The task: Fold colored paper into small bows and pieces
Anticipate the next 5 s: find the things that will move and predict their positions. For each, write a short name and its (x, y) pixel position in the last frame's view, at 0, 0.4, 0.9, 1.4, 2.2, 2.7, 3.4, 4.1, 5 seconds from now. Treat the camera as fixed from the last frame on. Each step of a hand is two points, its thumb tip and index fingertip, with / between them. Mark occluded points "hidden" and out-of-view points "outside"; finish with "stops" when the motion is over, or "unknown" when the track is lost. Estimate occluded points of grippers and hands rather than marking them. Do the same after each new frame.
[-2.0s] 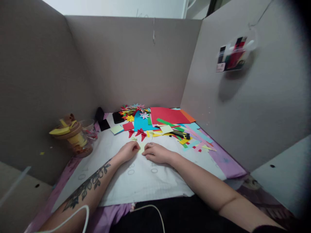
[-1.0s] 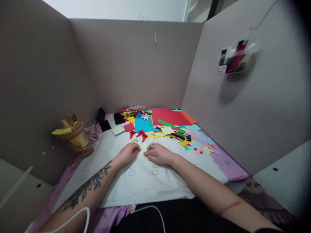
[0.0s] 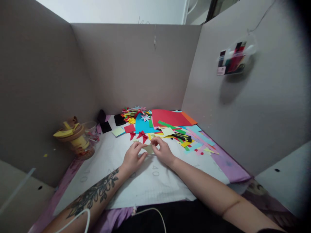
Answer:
pale yellow-green folding paper: (148, 149) (146, 151) (144, 152) (147, 155) (145, 155) (145, 155) (146, 154) stops
left hand: (146, 153)/(147, 147) (145, 151)/(145, 150) (139, 149)/(142, 150) (144, 157)/(149, 156) (144, 161)/(148, 161) (144, 164)/(148, 162) (147, 164)/(149, 163) (146, 162)/(149, 161) (144, 161)/(150, 161)
right hand: (154, 146)/(151, 143) (148, 151)/(146, 147) (147, 152)/(142, 152) (149, 152)/(143, 155) (149, 155)/(146, 155) (149, 157)/(147, 156) (150, 154)/(150, 155) (150, 150)/(150, 152) (149, 150)/(150, 151)

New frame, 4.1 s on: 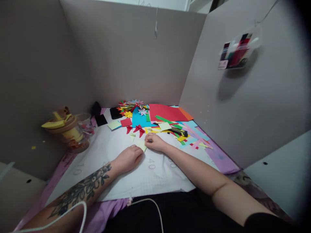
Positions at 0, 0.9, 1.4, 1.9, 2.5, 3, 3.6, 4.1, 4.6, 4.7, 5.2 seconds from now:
left hand: (142, 155)/(145, 155) (140, 155)/(146, 155) (139, 156)/(145, 156) (142, 157)/(145, 157) (141, 158)/(143, 158) (142, 161)/(142, 161) (143, 162)/(143, 163) (143, 163)/(142, 164) (135, 154)/(140, 152) (136, 155)/(141, 151) (140, 154)/(143, 153)
right hand: (146, 144)/(147, 145) (145, 143)/(146, 145) (145, 143)/(146, 145) (147, 142)/(147, 141) (150, 148)/(146, 150) (150, 150)/(145, 152) (152, 143)/(149, 143) (150, 151)/(145, 153) (151, 151)/(145, 152) stops

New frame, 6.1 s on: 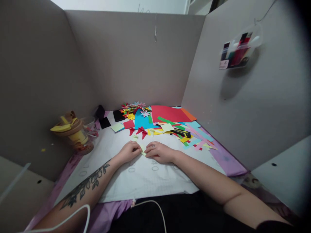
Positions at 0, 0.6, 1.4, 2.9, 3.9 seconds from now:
left hand: (141, 150)/(141, 153) (140, 149)/(141, 152) (141, 150)/(142, 152) (139, 149)/(140, 149) (143, 160)/(142, 159)

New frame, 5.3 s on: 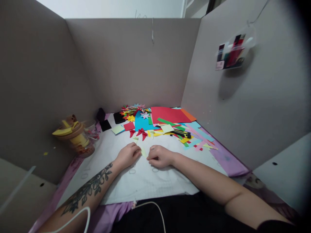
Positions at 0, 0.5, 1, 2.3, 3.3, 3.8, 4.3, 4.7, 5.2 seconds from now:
pale yellow-green folding paper: (144, 153) (142, 147) stops
left hand: (140, 153)/(141, 152) (139, 149)/(138, 150) (142, 149)/(139, 143) (140, 151)/(139, 147) (142, 152)/(139, 151) (141, 151)/(139, 150) (143, 150)/(139, 149) (141, 151)/(140, 150) (142, 150)/(141, 147)

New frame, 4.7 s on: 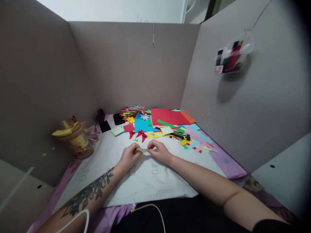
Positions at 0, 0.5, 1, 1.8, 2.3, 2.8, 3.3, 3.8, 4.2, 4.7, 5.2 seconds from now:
pale yellow-green folding paper: (142, 150) (142, 149) (141, 149) (145, 145) (147, 143) (148, 143) (148, 144) (149, 141) (148, 144) stops
left hand: (141, 152)/(140, 152) (141, 152)/(140, 149) (143, 153)/(143, 151) (144, 151)/(142, 146) (144, 151)/(143, 148) (143, 151)/(139, 146) (143, 153)/(139, 146) (142, 152)/(140, 144) (142, 150)/(138, 145) (142, 150)/(143, 149) (142, 151)/(144, 148)
right hand: (149, 150)/(149, 150) (148, 149)/(147, 150) (148, 150)/(146, 152) (146, 148)/(146, 147) (145, 150)/(143, 149) (144, 150)/(142, 148) (145, 148)/(147, 147) (148, 143)/(151, 145) (146, 147)/(149, 148) stops

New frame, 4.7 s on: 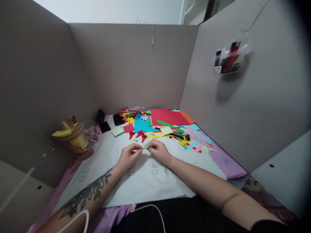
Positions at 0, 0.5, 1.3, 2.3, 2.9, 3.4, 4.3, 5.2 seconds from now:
left hand: (142, 150)/(143, 149) (141, 151)/(144, 148) (141, 152)/(144, 149) (140, 149)/(141, 149) (141, 149)/(141, 149) (143, 150)/(141, 152) (143, 152)/(139, 155) (143, 151)/(143, 152)

